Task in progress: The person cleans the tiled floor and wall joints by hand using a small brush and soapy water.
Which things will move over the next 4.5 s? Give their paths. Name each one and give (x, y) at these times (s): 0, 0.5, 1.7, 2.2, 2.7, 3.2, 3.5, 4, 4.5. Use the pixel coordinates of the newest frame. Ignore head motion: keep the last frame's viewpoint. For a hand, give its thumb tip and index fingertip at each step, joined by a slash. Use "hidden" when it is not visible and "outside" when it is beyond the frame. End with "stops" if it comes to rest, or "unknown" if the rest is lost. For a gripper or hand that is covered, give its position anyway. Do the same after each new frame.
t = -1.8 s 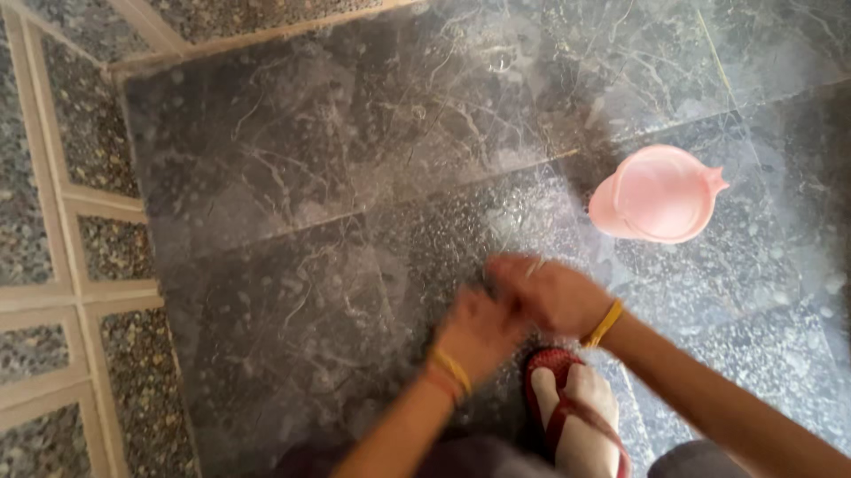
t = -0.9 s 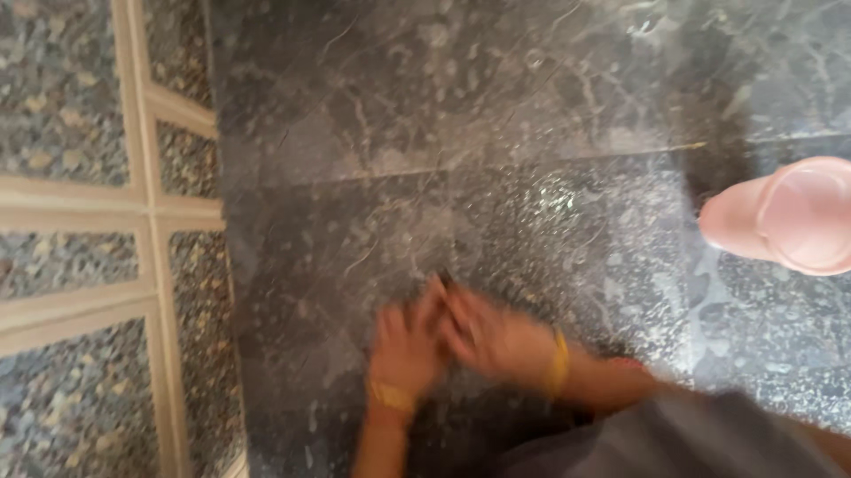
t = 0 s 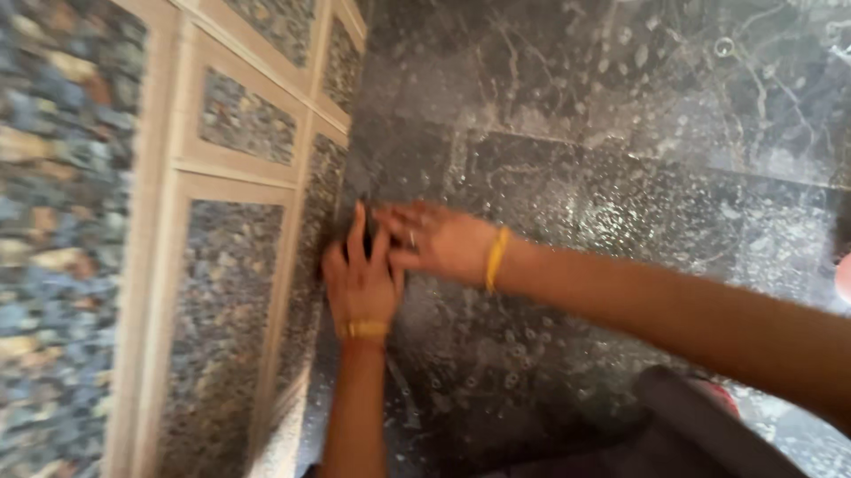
small dark scrub brush: (356, 243) (488, 349) (673, 162) (617, 325) (615, 169) (568, 267) (573, 104) (471, 267) (420, 270)
left hand: (395, 259)/(383, 221) (519, 365)/(510, 333) (688, 182)/(727, 141) (636, 357)/(669, 331) (643, 202)/(656, 153) (581, 299)/(608, 259) (583, 132)/(592, 73) (504, 302)/(477, 249) (472, 281)/(420, 251)
right hand: (426, 256)/(403, 249) (537, 396)/(515, 376) (705, 221)/(704, 178) (662, 387)/(671, 344) (677, 229)/(645, 175) (631, 333)/(620, 288) (602, 156)/(598, 101) (512, 308)/(490, 279) (465, 280)/(421, 263)

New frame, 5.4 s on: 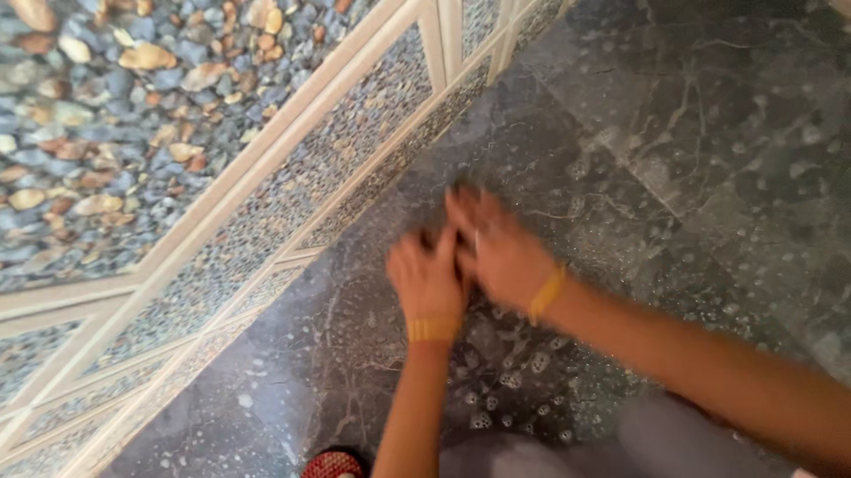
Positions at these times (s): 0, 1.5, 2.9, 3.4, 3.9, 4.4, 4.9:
small dark scrub brush: (441, 239) (455, 168) (643, 223) (678, 250) (802, 84) (717, 204) outside
left hand: (463, 258)/(454, 227) (483, 206)/(473, 164) (639, 275)/(665, 223) (660, 283)/(685, 241) (781, 109)/(819, 60) (667, 220)/(697, 187) outside
right hand: (466, 258)/(450, 218) (489, 212)/(471, 184) (619, 272)/(644, 235) (655, 288)/(708, 241) (755, 158)/(839, 75) (689, 229)/(744, 188) outside

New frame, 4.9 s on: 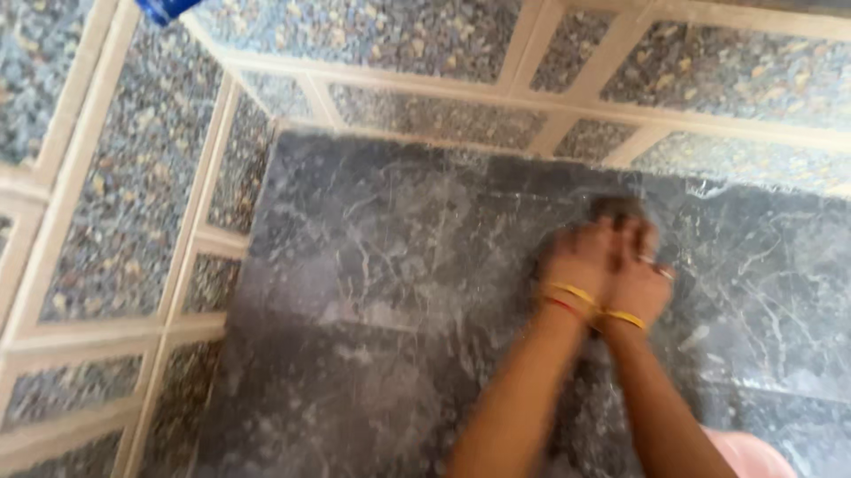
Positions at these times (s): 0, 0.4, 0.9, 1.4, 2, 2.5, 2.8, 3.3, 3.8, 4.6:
small dark scrub brush: (601, 232) (550, 180) (519, 252) (516, 182) (487, 254) (494, 179) (427, 292) (456, 174) (444, 189) (351, 143)
left hand: (609, 248)/(609, 214) (539, 209)/(542, 183) (496, 281)/(501, 254) (494, 211)/(502, 181) (470, 292)/(467, 259) (476, 203)/(487, 181) (413, 319)/(414, 309) (432, 180)/(439, 173) (410, 241)/(419, 220) (350, 162)/(350, 141)
right hand: (626, 253)/(623, 220) (557, 205)/(563, 169) (517, 281)/(504, 247) (514, 213)/(501, 181) (495, 294)/(468, 261) (490, 213)/(485, 177) (429, 318)/(410, 285) (464, 203)/(445, 169) (446, 263)/(424, 219) (371, 166)/(344, 133)

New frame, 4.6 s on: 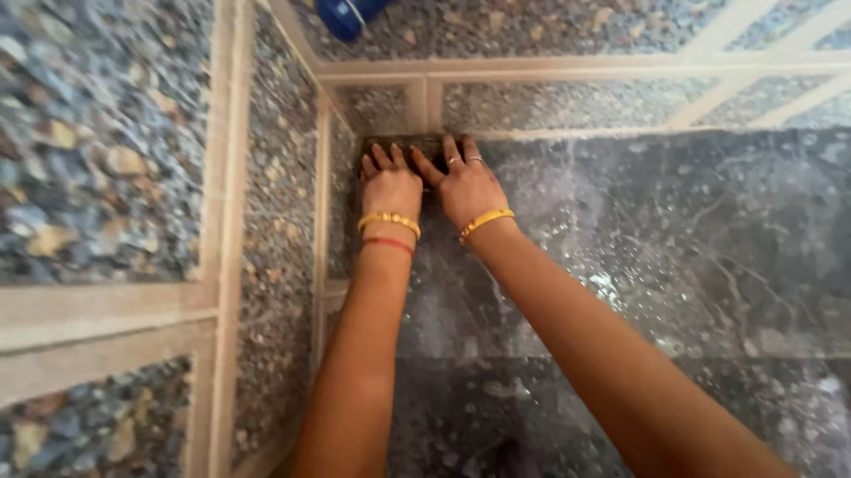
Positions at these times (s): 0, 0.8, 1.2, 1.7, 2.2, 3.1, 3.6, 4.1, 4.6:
small dark scrub brush: (412, 155) (449, 245) (490, 221) (554, 210) (637, 289) (681, 290) (716, 225) (639, 276) (678, 233)
left hand: (411, 176)/(403, 153) (449, 270)/(446, 239) (504, 247)/(490, 209) (555, 229)/(556, 197) (635, 319)/(641, 281) (657, 306)/(671, 292) (718, 238)/(723, 218) (637, 290)/(641, 259) (673, 245)/(675, 220)
right hand: (445, 177)/(410, 147) (467, 295)/(456, 243) (512, 280)/(518, 272) (566, 263)/(571, 261) (624, 350)/(630, 336) (669, 346)/(679, 341) (690, 281)/(707, 274) (621, 332)/(647, 297) (652, 295)/(678, 284)

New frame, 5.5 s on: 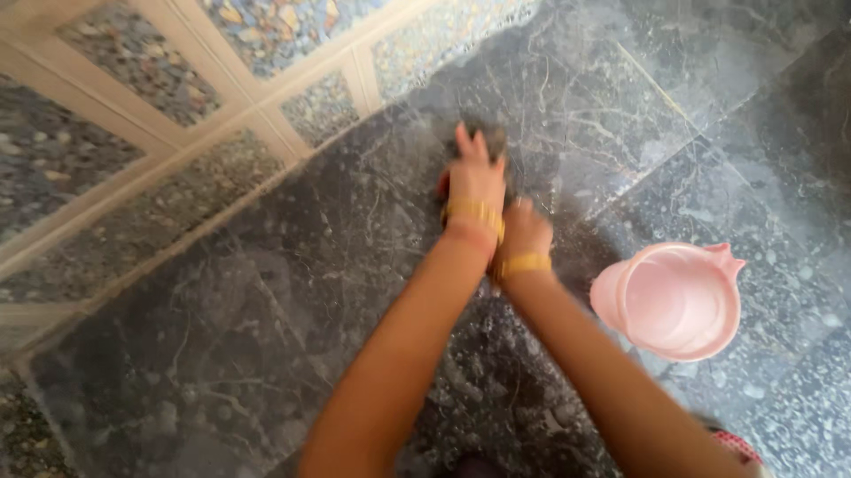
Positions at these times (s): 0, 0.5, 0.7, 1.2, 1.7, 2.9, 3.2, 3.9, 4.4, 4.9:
small dark scrub brush: (487, 166) (453, 94) (459, 112) (548, 323) (543, 217) (407, 320) (324, 204) (374, 329) (299, 205) (233, 328)
left hand: (469, 183)/(498, 152) (451, 100)/(449, 88) (457, 111)/(450, 102) (520, 344)/(556, 314) (535, 230)/(559, 204) (429, 360)/(391, 298) (354, 235)/(303, 204) (390, 368)/(350, 318) (313, 232)/(284, 199) (260, 359)/(209, 320)
right hand: (494, 253)/(508, 222) (479, 142)/(489, 139) (473, 163)/(479, 155) (547, 389)/(555, 377) (540, 286)/(557, 273) (417, 370)/(395, 323) (355, 244)/(328, 193) (391, 376)/(348, 322) (317, 257)/(282, 208) (297, 383)/(231, 332)

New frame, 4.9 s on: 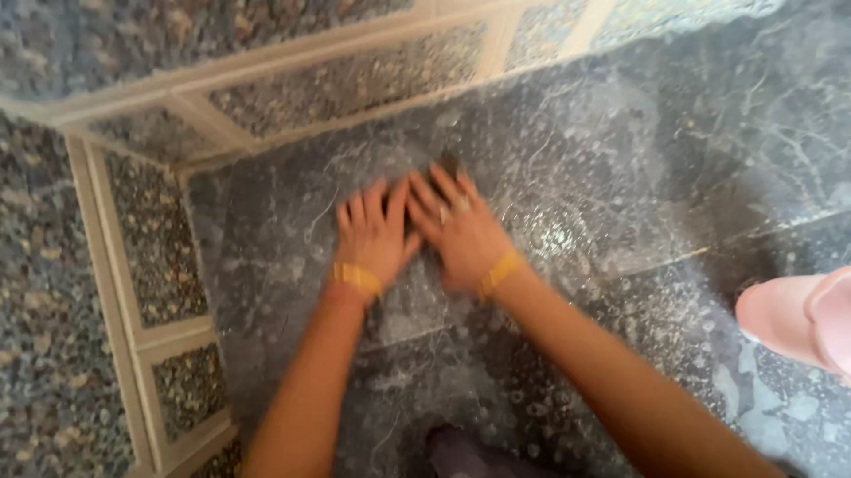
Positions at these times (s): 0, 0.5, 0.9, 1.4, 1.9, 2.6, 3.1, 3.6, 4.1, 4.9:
small dark scrub brush: (415, 195) (445, 172) (480, 248) (581, 317) (590, 235) (591, 405) (569, 386) (514, 316) (549, 417) (696, 374)
left hand: (420, 234)/(402, 178) (454, 200)/(435, 151) (480, 278)/(477, 219) (583, 347)/(577, 286) (580, 261)/(587, 197) (602, 445)/(585, 373) (586, 422)/(563, 359) (522, 348)/(517, 287) (555, 459)/(548, 385) (696, 401)/(715, 347)
right hand: (447, 269)/(412, 198) (464, 227)/(441, 172) (490, 289)/(487, 230) (596, 343)/(583, 300) (596, 274)/(591, 219) (602, 462)/(588, 407) (586, 434)/(571, 386) (524, 356)/(514, 310) (560, 466)/(545, 413) (747, 454)/(704, 370)

